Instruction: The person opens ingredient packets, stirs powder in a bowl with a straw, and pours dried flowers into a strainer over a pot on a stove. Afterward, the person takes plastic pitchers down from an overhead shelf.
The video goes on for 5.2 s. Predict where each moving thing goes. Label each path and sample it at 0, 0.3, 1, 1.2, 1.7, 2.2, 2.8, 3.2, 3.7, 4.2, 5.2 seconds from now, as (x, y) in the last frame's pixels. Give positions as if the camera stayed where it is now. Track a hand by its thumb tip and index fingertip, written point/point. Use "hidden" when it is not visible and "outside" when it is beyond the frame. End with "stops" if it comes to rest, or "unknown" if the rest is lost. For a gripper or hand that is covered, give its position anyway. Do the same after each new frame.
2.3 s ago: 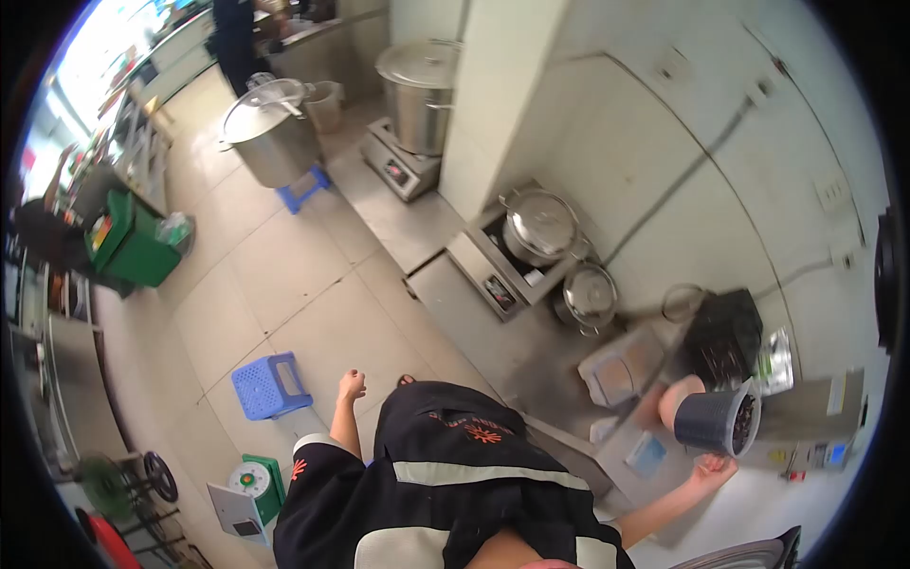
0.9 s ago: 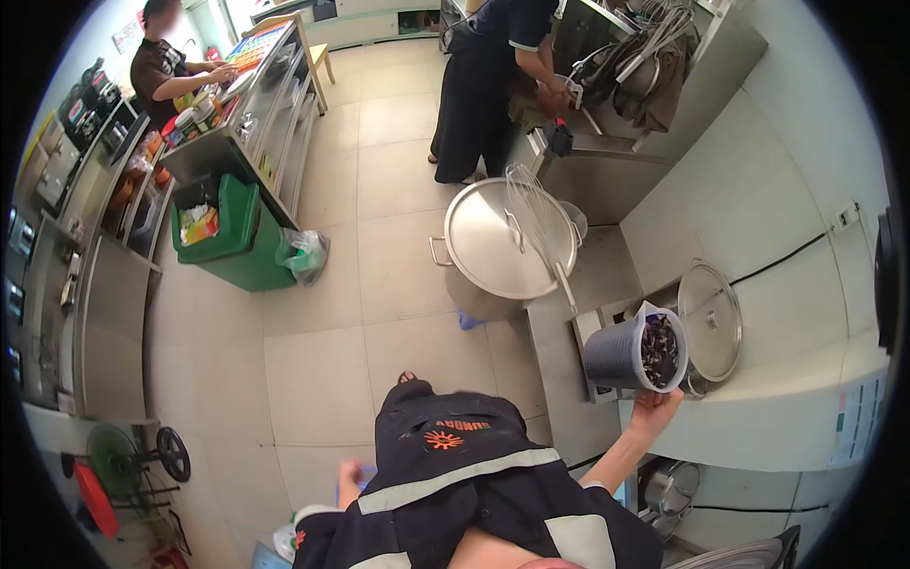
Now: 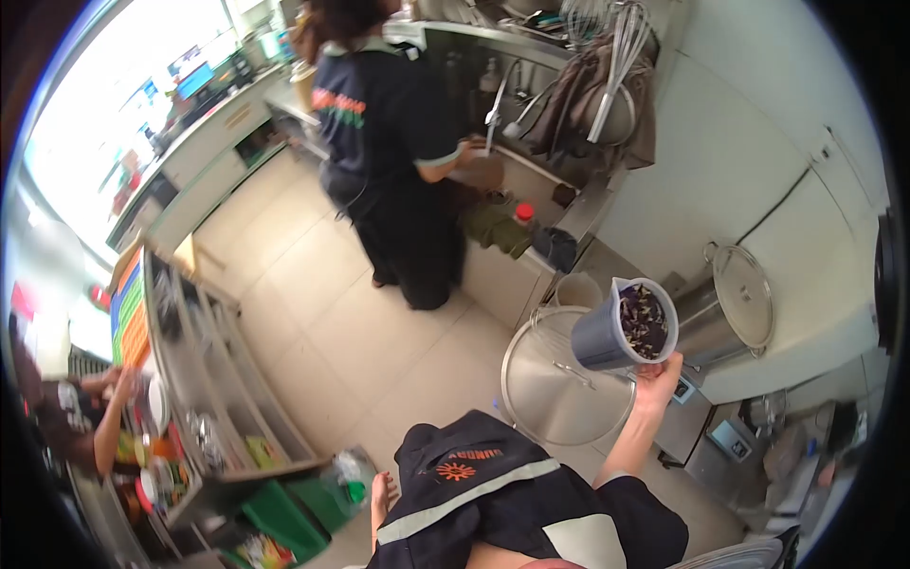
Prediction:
small clear measuring pitcher: (624, 327) (617, 290) (648, 270) (659, 263) (665, 254) (670, 256) (674, 261) (680, 272) (685, 257) (682, 256) (675, 253)
round metal mesh strainer: hidden hidden hidden hidden hidden hidden (603, 8) (603, 8) (603, 8) (609, 22) (577, 17)
long steel whisk: (621, 64) (621, 64) (621, 64) (621, 53) (595, 27) (624, 32) (631, 24) stops
brown cloths on a hanger: (583, 107) (583, 107) (583, 107) (583, 107) (583, 107) (583, 107) (624, 147) (640, 156) (638, 152) (598, 110) (598, 110)
left hand: (385, 473)/(388, 471) (413, 337)/(411, 339) (610, 88)/(603, 70) (614, 87)/(612, 81) (592, 44)/(598, 57) (614, 72)/(615, 67) (633, 65)/(624, 37) (641, 57)/(640, 40) (644, 60)/(639, 57) (629, 6)/outside outside
right hand: (671, 348)/(664, 341) (652, 325)/(647, 324) (668, 305)/(657, 309) (677, 296)/(668, 299) (686, 284)/(677, 284) (692, 289)/(681, 289) (696, 292)/(684, 294) (705, 304)/(692, 304) (707, 284)/(695, 285) (704, 283)/(695, 284) (698, 281)/(689, 282)

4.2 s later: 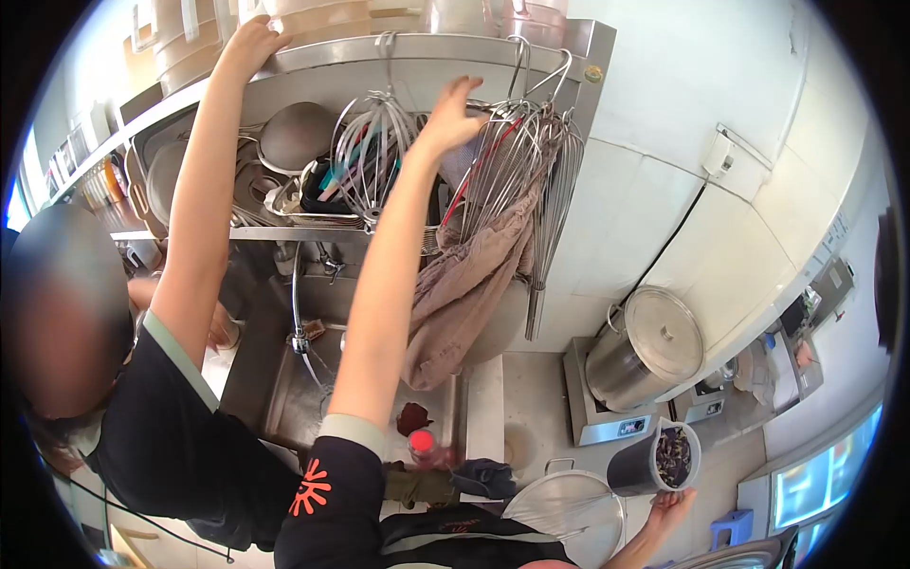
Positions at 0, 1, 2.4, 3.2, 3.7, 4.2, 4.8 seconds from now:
small clear measuring pitcher: (655, 461) (649, 465) outside outside (781, 521) (812, 437) (813, 373)
round metal mesh strainer: (462, 159) (405, 190) outside (634, 567) (684, 473) (729, 411) (727, 336)
left hand: (489, 105)/(477, 71) (434, 106)/(422, 105) outside (621, 568)/(620, 566) (678, 474)/(680, 475) (728, 419)/(723, 421) (736, 344)/(731, 339)
right hand: (692, 484)/(684, 492) (686, 488)/(678, 496) outside outside (783, 537)/(780, 540) (818, 449)/(817, 452) (823, 377)/(820, 373)

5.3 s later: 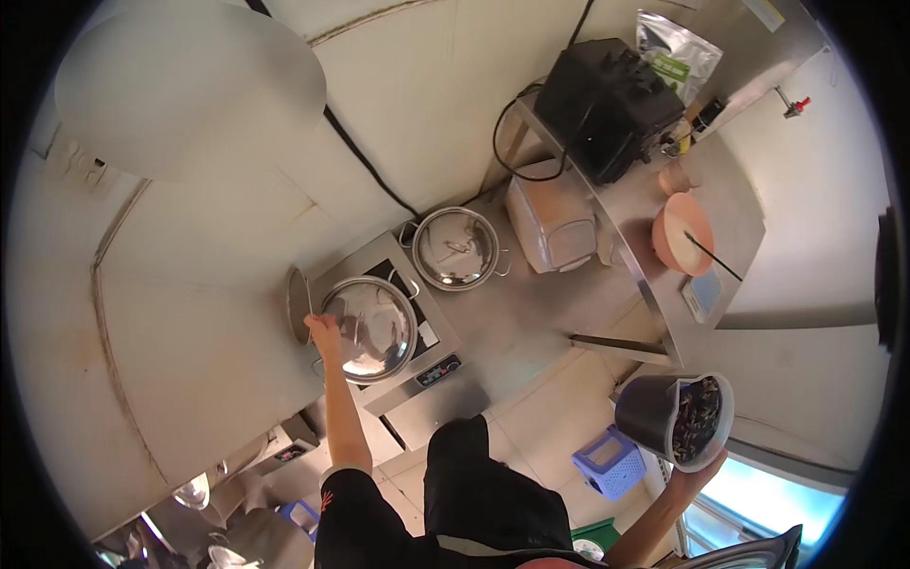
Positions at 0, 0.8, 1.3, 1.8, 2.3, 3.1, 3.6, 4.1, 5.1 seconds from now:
small clear measuring pitcher: (675, 420) (641, 370) (582, 362) (557, 368) (556, 384) (469, 366) (413, 343) (408, 326) (373, 336)
round metal mesh strainer: (299, 304) (350, 426) (362, 469) (336, 440) (338, 476) (367, 398) (375, 350) (366, 348) (364, 352)
steel pot lid: (365, 329) (419, 434) (406, 462) (372, 445) stops
left hand: (327, 315)/(316, 315) (387, 446)/(381, 452) (387, 466)/(380, 469) (360, 448)/(354, 450) (338, 488)/(341, 492) (381, 444)/(376, 449) (388, 389)/(382, 393) stops
right hand: (719, 442)/(710, 426) (694, 367)/(677, 361) (621, 372)/(619, 354) (594, 379)/(590, 359) (596, 393)/(591, 375) (511, 360)/(511, 370) (437, 329)/(451, 337) (401, 332)/(415, 330) (397, 370)/(397, 365)

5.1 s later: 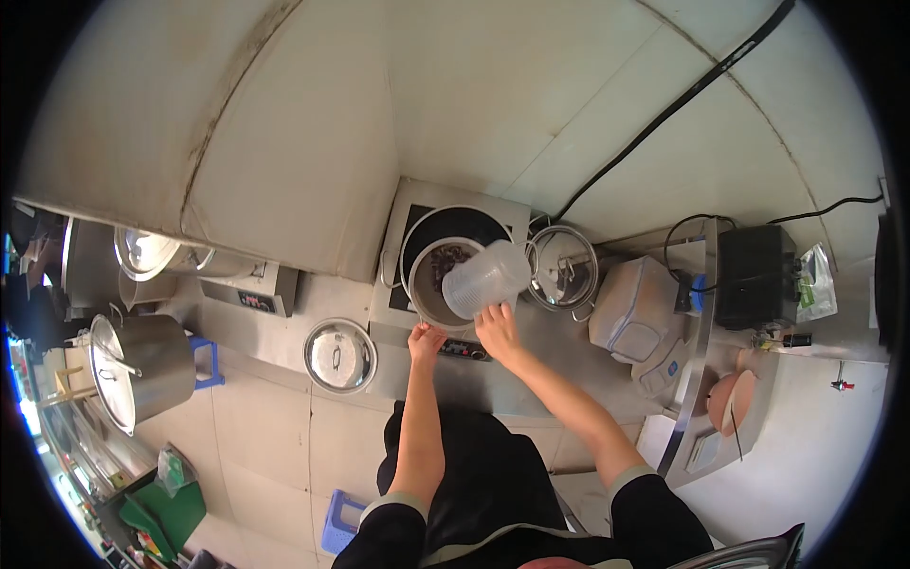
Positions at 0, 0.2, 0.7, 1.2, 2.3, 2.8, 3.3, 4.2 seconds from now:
small clear measuring pitcher: (486, 279) (514, 281) (829, 102) hidden (578, 321) (512, 286) (533, 300) (549, 337)
round metal mesh strainer: (446, 282) (457, 281) (455, 285) (456, 283) (446, 270) (504, 251) (525, 278) (588, 356)
left hand: (435, 328)/(428, 328) (436, 327)/(428, 327) (437, 327)/(425, 325) (435, 328)/(425, 324) (424, 317)/(415, 319) (448, 315)/(438, 313) (466, 322)/(460, 324) (467, 356)/(457, 351)
right hand: (480, 325)/(483, 320) (509, 303)/(515, 307) unknown

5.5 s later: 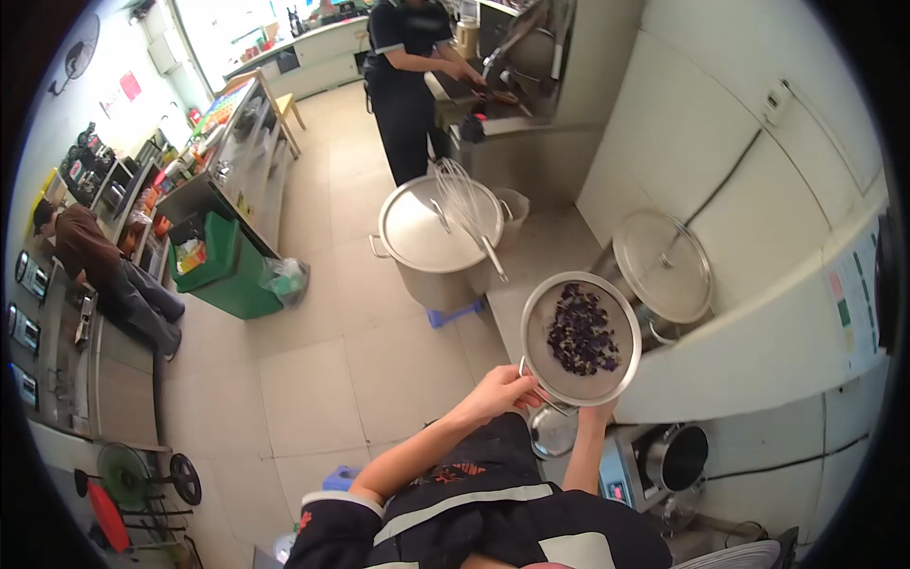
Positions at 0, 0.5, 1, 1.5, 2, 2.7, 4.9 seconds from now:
small clear measuring pitcher: hidden hidden hidden hidden (496, 91) (499, 162) hidden
round metal mesh strainer: (580, 339) (431, 114) (387, 75) (401, 47) (462, 46) (467, 87) (470, 90)
left hand: (536, 380)/(545, 388) (408, 161)/(415, 169) (369, 108)/(372, 112) (393, 68)/(395, 72) (457, 69)/(459, 72) (472, 87)/(474, 89) unknown
right hand: (609, 370)/(618, 353) (488, 189)/(497, 185) (423, 130)/(423, 132) (427, 97)/(436, 93) (494, 85)/(495, 84) (499, 151)/(501, 155) unknown

